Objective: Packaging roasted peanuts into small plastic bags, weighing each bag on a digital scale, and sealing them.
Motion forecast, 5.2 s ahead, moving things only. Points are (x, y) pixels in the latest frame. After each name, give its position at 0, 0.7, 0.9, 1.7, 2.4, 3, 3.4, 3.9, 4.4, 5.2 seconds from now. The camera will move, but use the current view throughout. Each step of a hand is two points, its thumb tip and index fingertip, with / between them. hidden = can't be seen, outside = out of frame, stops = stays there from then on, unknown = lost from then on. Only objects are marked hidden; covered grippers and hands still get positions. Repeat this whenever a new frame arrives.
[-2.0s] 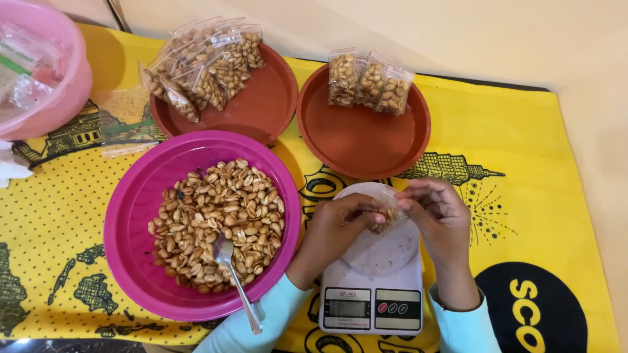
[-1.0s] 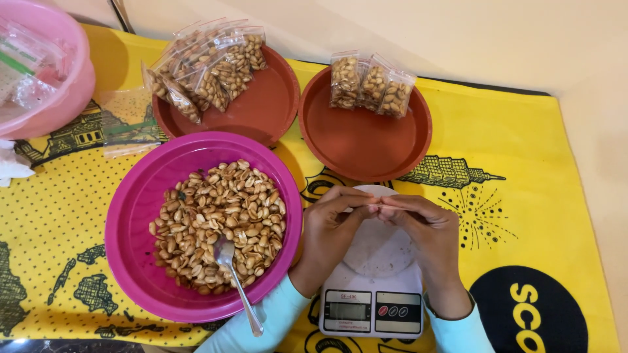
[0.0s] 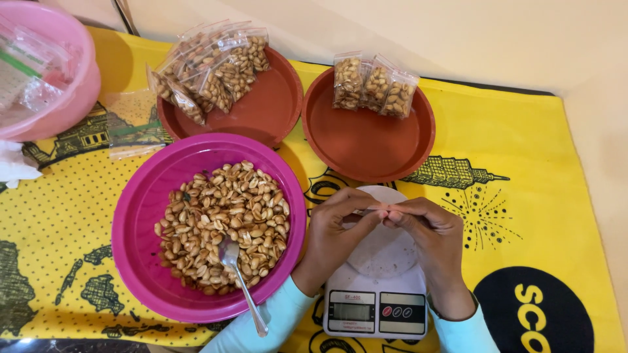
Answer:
tiny zip bag of peanuts: (385, 212) (380, 215) (385, 212) (385, 216) (378, 221) (382, 202) (385, 205) (375, 197) (384, 191) (389, 193)
left hand: (383, 213)/(384, 202) (380, 214)/(381, 207) (380, 214)/(387, 205) (381, 218)/(384, 214) (370, 207)/(374, 202) (366, 199)/(365, 188) (388, 219)/(378, 203) (376, 208)/(376, 198) (381, 210)/(374, 190) (387, 222)/(377, 184)
right hand: (390, 211)/(390, 205) (388, 218)/(383, 210) (392, 213)/(386, 209) (393, 214)/(387, 216) (395, 209)/(390, 200) (382, 214)/(388, 198) (386, 212)/(390, 200) (385, 211)/(394, 185) (388, 215)/(400, 190) (394, 213)/(402, 192)

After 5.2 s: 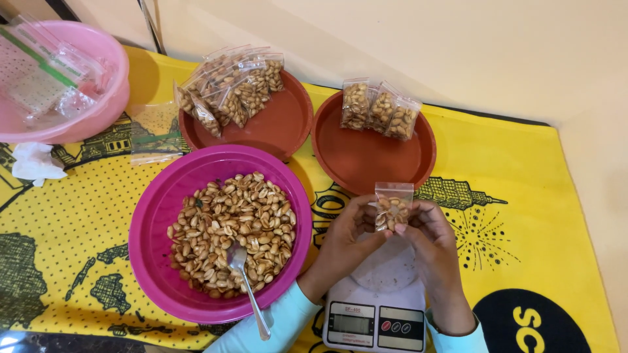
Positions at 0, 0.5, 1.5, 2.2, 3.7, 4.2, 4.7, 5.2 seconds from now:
tiny zip bag of peanuts: (392, 208) (389, 210) (393, 217) (394, 206) (325, 142) stops
small zip bag full of peanuts: hidden hidden hidden hidden hidden hidden (238, 114) (388, 202)
left hand: (390, 234)/(381, 199) (393, 235)/(384, 204) (383, 225)/(372, 191) (381, 224)/(370, 191) (363, 221)/(368, 216) (349, 216)/(350, 223) (352, 230)/(336, 237) (345, 214)/(350, 208)
right hand: (397, 227)/(405, 208) (401, 223)/(401, 209) (386, 229)/(392, 208) (390, 221)/(393, 205) (328, 147)/(337, 149) (266, 113)/(254, 103) (257, 110)/(245, 114) (409, 210)/(409, 207)

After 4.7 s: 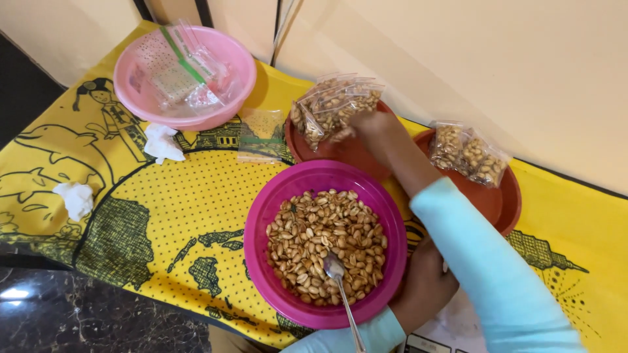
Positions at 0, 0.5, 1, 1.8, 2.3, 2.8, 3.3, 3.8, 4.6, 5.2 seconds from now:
small zip bag full of peanuts: (342, 133) (495, 245) (469, 292) (468, 295) (468, 295) (470, 298) (472, 292) (487, 283) (481, 251) (484, 255)
left hand: (457, 265)/(444, 268) (446, 247)/(454, 243) (447, 248)/(453, 244) (458, 248)/(463, 248) (457, 252)/(464, 250) (456, 255)/(465, 252) (465, 264)/(457, 260) (478, 270)/(485, 260) (488, 268)/(477, 262) (477, 262)/(474, 260)
right hand: (363, 133)/(351, 134) (518, 257)/(520, 254) (470, 328)/(474, 313) (543, 342)/(542, 334) (495, 347)/(497, 331) (454, 338)/(452, 325) (457, 325)/(472, 305) (473, 305)/(498, 286) (478, 268)/(501, 269) (475, 270)/(501, 267)

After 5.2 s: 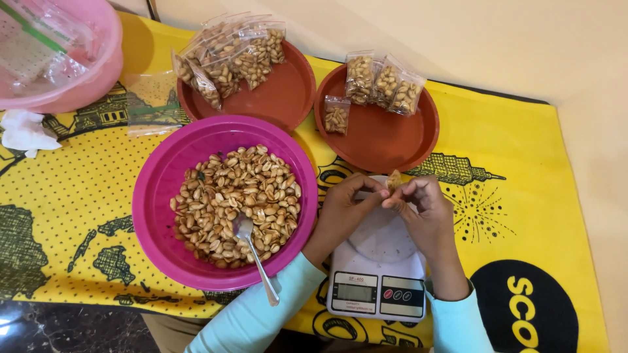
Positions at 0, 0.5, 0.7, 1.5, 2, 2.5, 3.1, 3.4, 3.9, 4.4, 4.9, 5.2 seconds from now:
small zip bag full of peanuts: (394, 184) (385, 180) (384, 183) (393, 188) (388, 195) (386, 197) (386, 201) (384, 198) (384, 193) (384, 196) (388, 197) (384, 186)
metal spoon: (255, 255) (255, 255) (255, 255) (255, 255) (255, 255) (255, 255) (255, 255) (255, 255) (255, 255) (283, 257) (257, 220) (223, 189)
left hand: (386, 193)/(383, 192) (381, 195)/(379, 194) (377, 197)/(374, 199) (393, 205)/(387, 161) (400, 209)/(394, 172) (400, 206)/(395, 175) (402, 208)/(399, 182) (399, 205)/(396, 179) (390, 203)/(386, 174) (392, 204)/(386, 180) (395, 206)/(388, 180) (393, 198)/(383, 171)
right hand: (383, 201)/(407, 193) (387, 193)/(393, 175) (389, 195)/(399, 186) (416, 186)/(415, 186) (413, 192)/(406, 187) (405, 205)/(402, 196) (404, 198)/(400, 195) (400, 195)/(400, 186) (281, 289)/(262, 274) (297, 287)/(289, 282) (261, 246)/(245, 233) (211, 206)/(205, 203)

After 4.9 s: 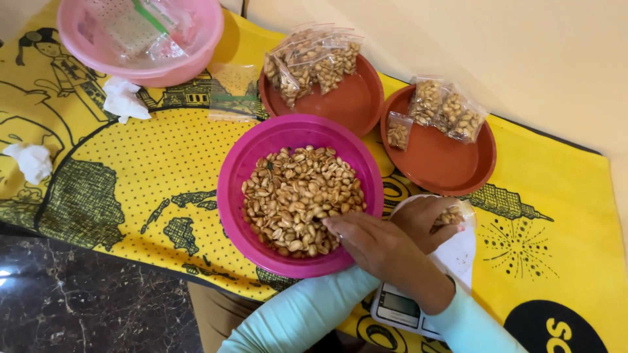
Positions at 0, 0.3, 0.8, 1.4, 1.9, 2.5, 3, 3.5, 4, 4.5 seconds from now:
small zip bag full of peanuts: (451, 216) (444, 205) (451, 211) (449, 205) (453, 203) (450, 223) (459, 226) (454, 225) (447, 226) (444, 226)
metal spoon: (325, 217) (301, 182) (293, 215) (330, 201) (362, 190) (511, 233) (510, 231) (505, 230) (527, 235) (422, 228)
left hand: (461, 226)/(455, 200) (454, 218)/(447, 191) (458, 225)/(455, 197) (459, 217)/(453, 192) (450, 217)/(451, 194) (452, 232)/(461, 212) (455, 232)/(461, 213) (453, 233)/(460, 212) (454, 233)/(457, 212) (436, 245)/(430, 221)
right hand: (339, 241)/(331, 226) (310, 196)/(303, 193) (297, 247)/(297, 244) (332, 168)/(333, 161) (374, 213)/(368, 205) (549, 237)/(553, 231) (551, 227)/(547, 220) (547, 224)/(544, 218) (574, 232)/(567, 230) (458, 230)/(461, 225)

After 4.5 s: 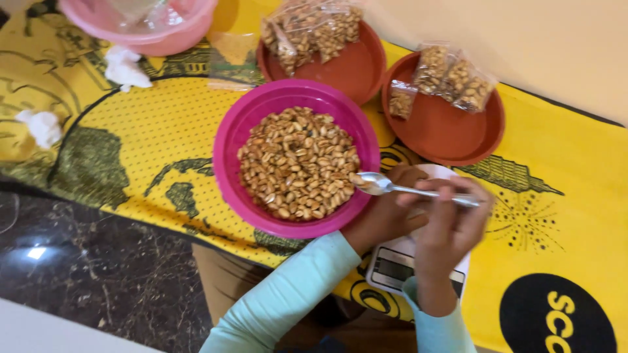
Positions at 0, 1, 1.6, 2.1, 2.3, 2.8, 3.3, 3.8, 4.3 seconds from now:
metal spoon: (414, 191) (519, 223) (508, 219) (498, 218) (495, 218) (500, 221) (522, 228) (489, 219) (359, 193)
left hand: (432, 213)/(427, 188) (431, 211)/(432, 179) (435, 212)/(439, 169) (431, 209)/(437, 173) (433, 209)/(439, 174) (432, 209)/(438, 175) (433, 200)/(435, 170) (431, 198)/(431, 174) (434, 202)/(432, 176)
right hand: (446, 188)/(451, 184) (561, 234)/(561, 233) (544, 228)/(547, 228) (529, 223)/(528, 217) (526, 223)/(525, 217) (532, 229)/(533, 224) (559, 241)/(559, 243) (529, 229)/(531, 229) (380, 218)/(372, 201)

